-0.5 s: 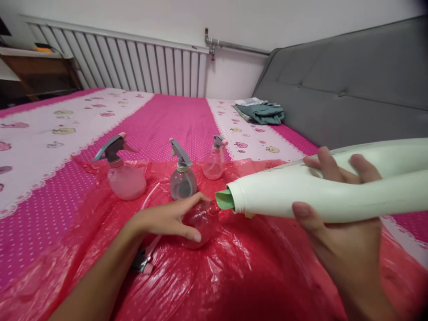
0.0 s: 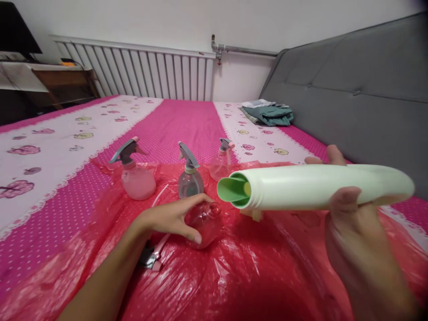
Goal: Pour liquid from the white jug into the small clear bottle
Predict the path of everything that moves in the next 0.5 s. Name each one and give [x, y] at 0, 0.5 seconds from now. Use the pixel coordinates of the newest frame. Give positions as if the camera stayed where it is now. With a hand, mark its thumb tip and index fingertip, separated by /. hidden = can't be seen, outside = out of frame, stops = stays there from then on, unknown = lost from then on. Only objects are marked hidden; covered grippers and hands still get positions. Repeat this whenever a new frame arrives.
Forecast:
white jug with green spout: [318, 186] [315, 168]
right hand: [361, 183]/[327, 150] [427, 130]/[325, 135]

